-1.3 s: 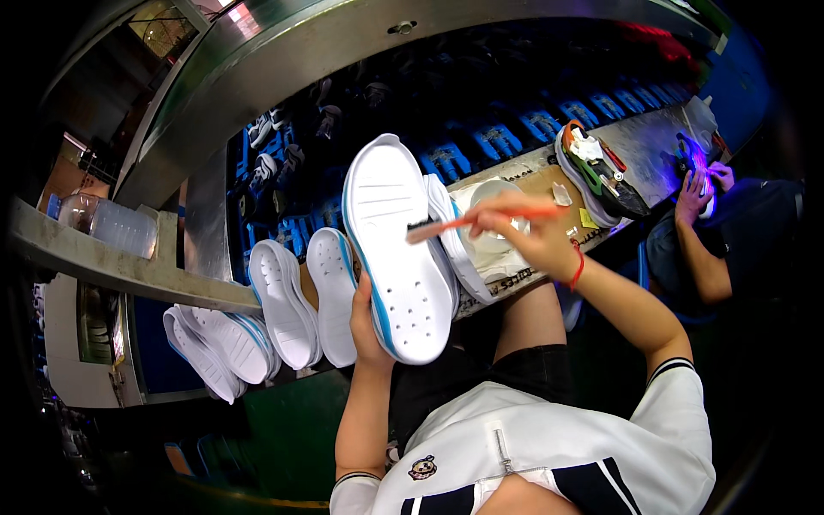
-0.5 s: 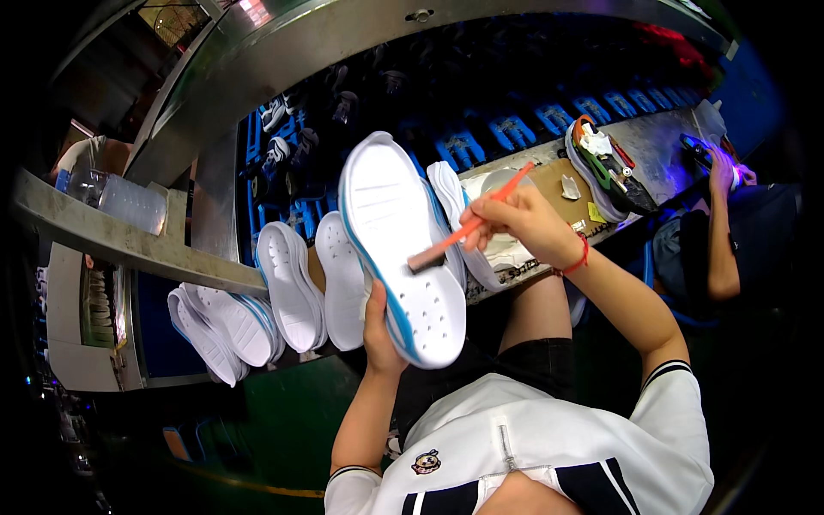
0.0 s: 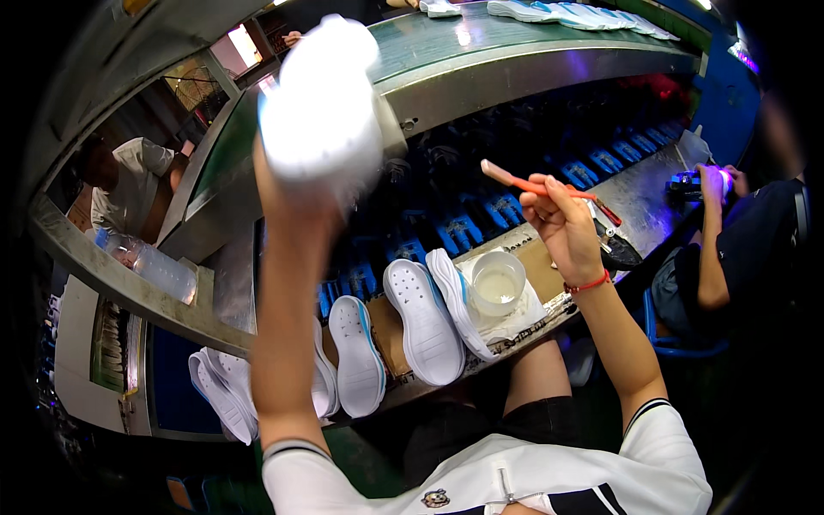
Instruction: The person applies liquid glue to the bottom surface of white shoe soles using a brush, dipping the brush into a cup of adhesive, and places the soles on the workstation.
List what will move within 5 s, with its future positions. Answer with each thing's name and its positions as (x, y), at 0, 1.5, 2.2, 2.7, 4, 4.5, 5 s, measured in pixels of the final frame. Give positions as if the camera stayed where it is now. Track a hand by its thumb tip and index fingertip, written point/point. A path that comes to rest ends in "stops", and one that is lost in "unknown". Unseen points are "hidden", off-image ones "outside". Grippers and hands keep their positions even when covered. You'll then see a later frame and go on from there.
orange-handled glue brush: (538, 188) (545, 270) (531, 264) (538, 247) (497, 331) (502, 250) (484, 356)
white shoe sole with blue stripe: (357, 355) (361, 327) (390, 311) (410, 330) (422, 319) (429, 334) (376, 304)
left hand: (268, 125)/(318, 95) (331, 399)/(346, 357) (413, 399)/(409, 337) (391, 378)/(443, 339) (395, 349)/(425, 329) (396, 356)/(447, 340) (370, 337)/(389, 316)
right hand: (557, 181)/(533, 178) (551, 261)/(538, 266) (527, 258)/(524, 265) (547, 235)/(534, 244) (498, 335)/(489, 330) (498, 250)/(492, 248) (482, 357)/(473, 358)

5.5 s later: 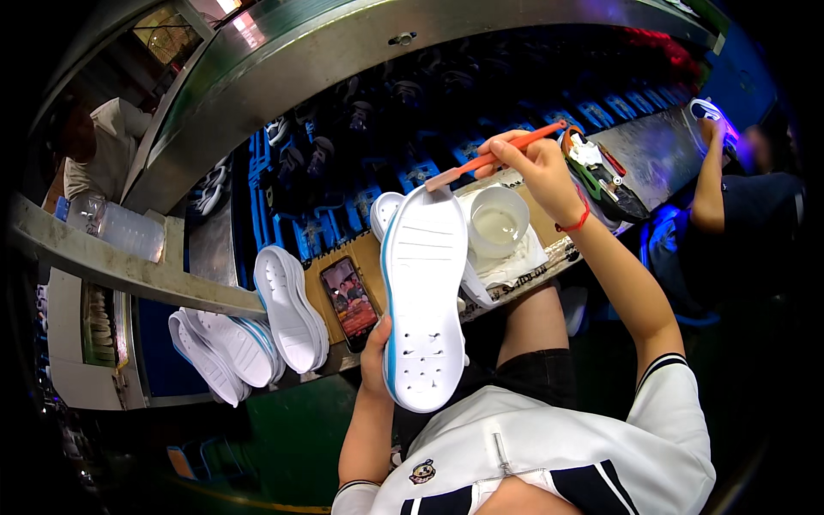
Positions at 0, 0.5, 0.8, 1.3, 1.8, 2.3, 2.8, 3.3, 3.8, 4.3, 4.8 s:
orange-handled glue brush: (496, 154) (481, 306) (513, 186) (588, 227) (547, 250) (554, 213) (528, 201) (535, 195) (511, 181) (451, 287) (511, 216)
white shoe sole with blue stripe: (425, 296) (358, 259) (433, 267) hidden hidden hidden hidden hidden hidden hidden hidden
white shoe sole with blue stripe: (288, 309) (288, 309) (288, 309) (288, 309) (292, 319) (296, 251) (360, 290) (414, 262) (436, 281) (432, 297) (395, 285)
left hand: (381, 315)/(431, 292) (345, 286)/(375, 260) (405, 304)/(434, 278) (324, 33)/(342, 26) (287, 293)/(299, 289) (260, 262)/(261, 244) (346, 329)/(362, 289) (391, 290)/(425, 271) (409, 302)/(447, 292) (399, 291)/(454, 293) (410, 316)/(414, 278)
right hand: (496, 146)/(482, 152) (481, 308)/(470, 309) (526, 176)/(505, 183) (600, 220)/(583, 219) (560, 242)/(541, 244) (557, 205)/(546, 210) (526, 196)/(523, 202) (537, 186)/(524, 192) (510, 176)/(501, 184) (446, 302)/(434, 298) (513, 207)/(496, 209)

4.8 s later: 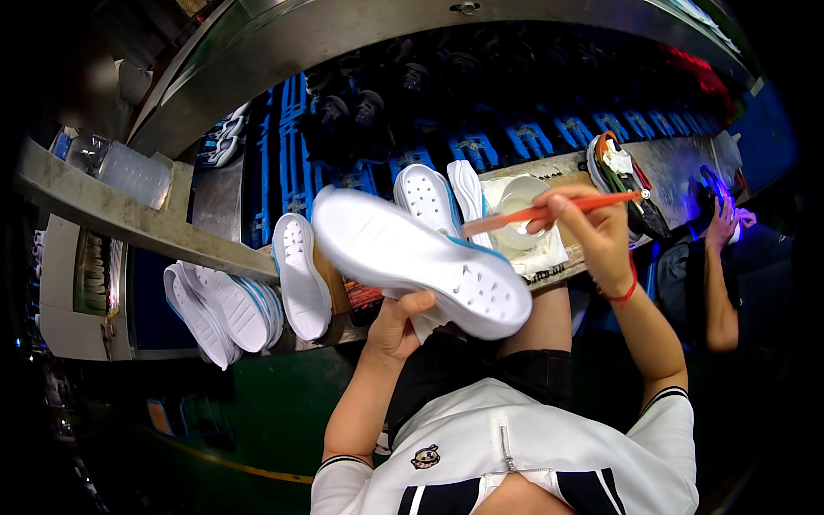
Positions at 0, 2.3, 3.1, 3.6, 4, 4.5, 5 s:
orange-handled glue brush: (554, 210) (608, 247) (579, 257) (561, 195) (576, 189) (552, 197) (557, 139)
white shoe sole with blue stripe: (301, 277) (301, 277) (297, 292) (351, 215) (401, 230) (443, 232) (460, 275)
left hand: (429, 297)/(436, 258) (387, 55)/(391, 38) (299, 257)/(303, 258) (342, 253)/(342, 219) (359, 258)/(400, 234) (415, 253)/(445, 240) (414, 267)/(471, 277)
right hand: (558, 201)/(539, 200) (624, 241)/(606, 238) (592, 252)/(575, 251) (561, 189)/(556, 194) (575, 184)/(567, 188) (555, 192)/(541, 193) (548, 139)/(538, 140)

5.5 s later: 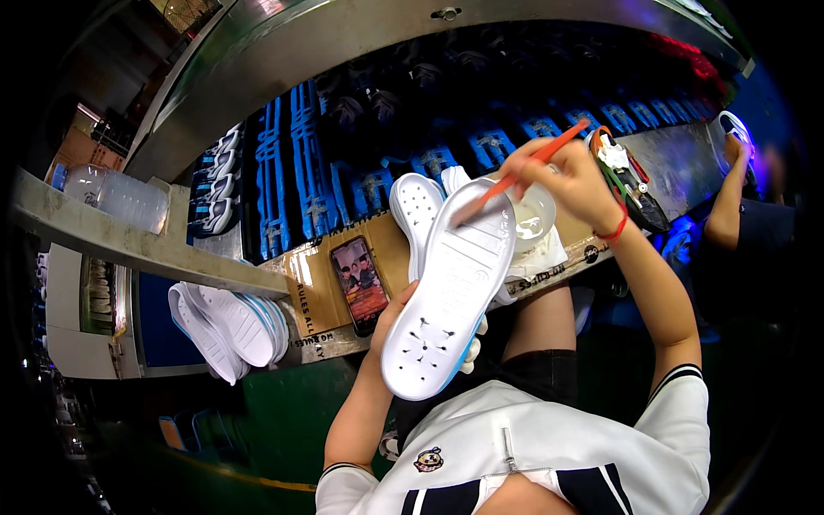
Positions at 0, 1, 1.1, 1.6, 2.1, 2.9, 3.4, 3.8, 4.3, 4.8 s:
orange-handled glue brush: (520, 171) (516, 201) (531, 205) (491, 301) (646, 214) (588, 269) (573, 202) (558, 196) (549, 185) (534, 176)
white shoe sole with blue stripe: (451, 290) (386, 283) (377, 291) (394, 289) outside hidden hidden hidden hidden hidden
white shoe sole with blue stripe: (416, 212) (416, 212) (416, 212) (416, 212) (416, 212) (431, 248) (346, 245) (406, 251) (445, 275) (460, 293)
left hand: (415, 279)/(479, 292) (422, 307)/(399, 266) (422, 305)/(393, 265) (422, 296)/(398, 265) outside (388, 191)/(387, 177) (329, 341)/(343, 299) (367, 327)/(409, 274) (399, 291)/(453, 283) (408, 286)/(479, 293)
right hand: (514, 172)/(506, 178) (515, 206)/(506, 201) (528, 205)/(519, 201) (497, 288)/(483, 288) (667, 214)/(646, 201) (598, 264)/(582, 261) (572, 197)/(562, 200) (558, 189)/(551, 194) (560, 176)/(544, 181) (530, 194)/(520, 189)

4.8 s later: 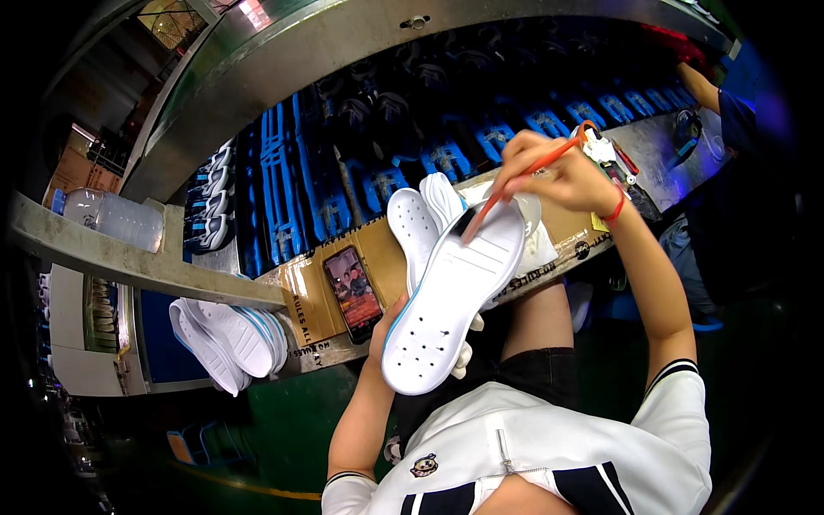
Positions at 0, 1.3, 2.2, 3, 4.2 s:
orange-handled glue brush: (518, 176) (495, 194) (480, 188) (556, 231) (551, 196)
white shoe sole with blue stripe: (451, 296) (412, 256) (432, 276) hidden hidden
white shoe sole with blue stripe: (442, 202) (442, 202) (442, 202) (460, 238) (360, 260)
left hand: (400, 291)/(470, 295) (378, 278)/(422, 256) (387, 299)/(448, 282) (441, 170)/(424, 147) (367, 337)/(369, 292)
right hand: (515, 195)/(505, 190) (496, 196)/(487, 194) (483, 169)/(476, 184) (573, 221)/(553, 223) (548, 191)/(540, 193)

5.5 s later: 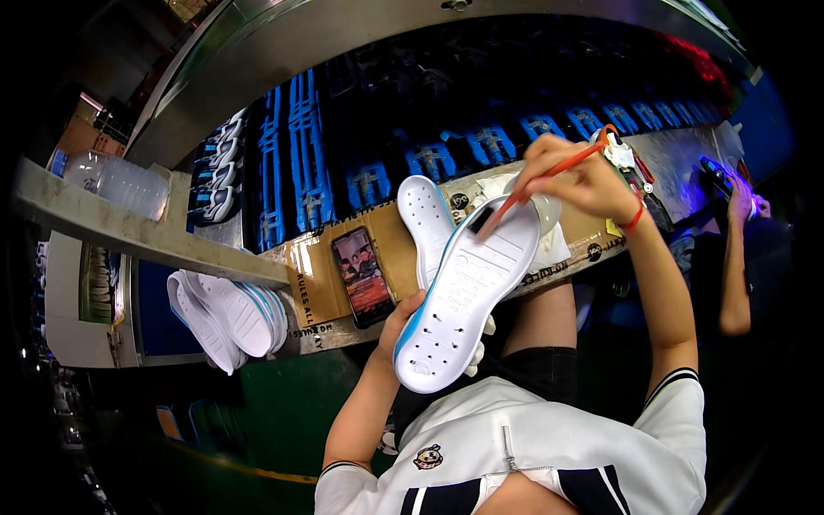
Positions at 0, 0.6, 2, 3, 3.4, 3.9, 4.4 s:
orange-handled glue brush: (538, 180) (531, 251) (516, 213) (614, 145) (596, 215) (485, 285) (331, 348)
white shoe sole with blue stripe: (466, 294) (458, 258) (425, 237) (499, 204) outside outside hidden
left hand: (419, 290)/(485, 298) (428, 278)/(466, 268) (401, 257)/(432, 236) (467, 224)/(501, 197) outside (210, 352)/(196, 355) (223, 334)/(223, 331)
right hand: (532, 201)/(524, 195) (542, 234)/(528, 237) (519, 214)/(509, 205) (621, 143)/(602, 133) (608, 209)/(589, 202) (508, 252)/(481, 277) (280, 321)/(298, 329)

